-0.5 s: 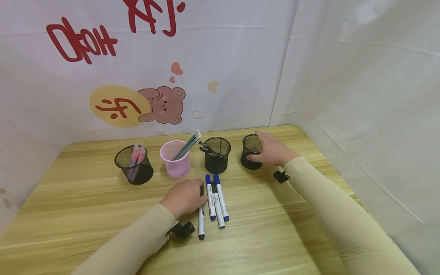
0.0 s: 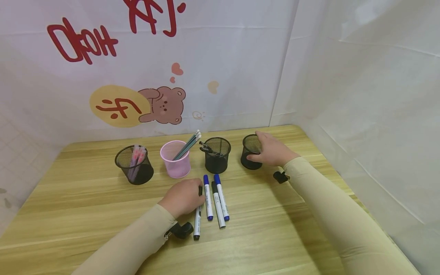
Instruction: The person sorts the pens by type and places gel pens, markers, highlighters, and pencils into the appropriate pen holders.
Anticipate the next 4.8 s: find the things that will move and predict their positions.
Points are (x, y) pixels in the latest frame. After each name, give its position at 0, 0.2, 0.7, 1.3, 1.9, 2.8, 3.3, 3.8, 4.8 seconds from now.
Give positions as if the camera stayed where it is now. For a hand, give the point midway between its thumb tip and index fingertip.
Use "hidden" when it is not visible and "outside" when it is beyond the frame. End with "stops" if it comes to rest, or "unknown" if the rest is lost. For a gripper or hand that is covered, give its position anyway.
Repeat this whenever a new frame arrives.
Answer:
black-capped marker with black label: (198, 213) (197, 213) (196, 206) (204, 190) (213, 173) (216, 150) (224, 140) (232, 137) (245, 144)
left hand: (202, 196) (201, 195) (201, 186) (201, 170) (203, 158) (202, 144) (211, 137) (223, 132) (235, 136)

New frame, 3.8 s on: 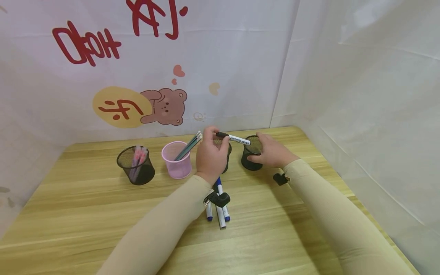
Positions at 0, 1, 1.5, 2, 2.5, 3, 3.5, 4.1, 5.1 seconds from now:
black-capped marker with black label: (233, 138) (245, 145) (248, 147) (253, 151) stops
left hand: (223, 133) (235, 138) (239, 140) (239, 141) (224, 145) (215, 165) (208, 182) stops

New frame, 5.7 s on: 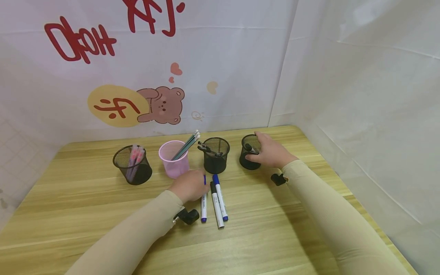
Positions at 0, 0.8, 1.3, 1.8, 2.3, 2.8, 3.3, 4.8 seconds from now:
blue-capped white marker: (204, 199) (204, 200) (204, 201) (207, 199) (213, 196) (223, 183) (227, 167) (225, 139)
left hand: (206, 184) (207, 184) (210, 183) (214, 179) (219, 176) (223, 166) (221, 153) (216, 133)

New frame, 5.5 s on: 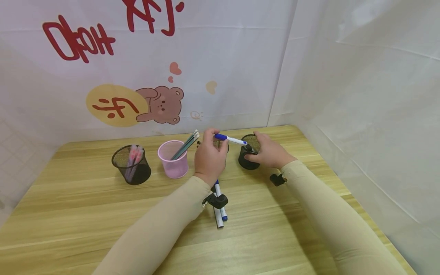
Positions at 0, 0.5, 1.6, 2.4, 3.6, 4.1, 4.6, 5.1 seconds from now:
blue-capped white marker: (231, 140) (235, 141) (250, 149) stops
black-capped white marker: (217, 212) (217, 212) (217, 212) (217, 212) (217, 212) (215, 204) (210, 206) (207, 207)
left hand: (223, 135) (228, 137) (232, 134) (225, 145) (216, 194) (216, 194) (211, 196) (208, 194)

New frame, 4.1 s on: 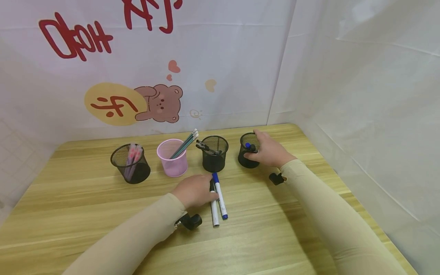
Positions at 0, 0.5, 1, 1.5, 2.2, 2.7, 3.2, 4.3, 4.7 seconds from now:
black-capped white marker: (214, 203) (209, 205) (206, 206) (204, 206) (204, 203) (205, 201) (206, 200) (216, 186) (221, 176)
left hand: (215, 193) (210, 195) (208, 193) (208, 189) (211, 185) (213, 182) (214, 178) (218, 164) (218, 159)

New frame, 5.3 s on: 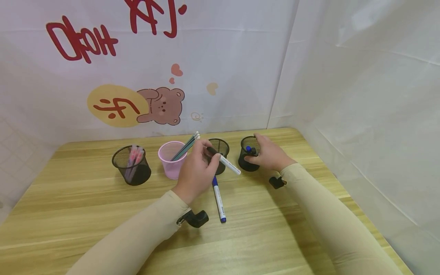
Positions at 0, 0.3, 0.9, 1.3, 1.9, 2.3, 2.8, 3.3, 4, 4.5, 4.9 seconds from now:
black-capped white marker: (223, 160) (223, 151) (225, 139) (228, 137) (231, 139) (234, 142) (236, 143) (239, 144) (245, 143) stops
left hand: (216, 151) (212, 145) (213, 136) (216, 135) (222, 137) (224, 139) (227, 141) (230, 141) (230, 144) (226, 161) (219, 177)

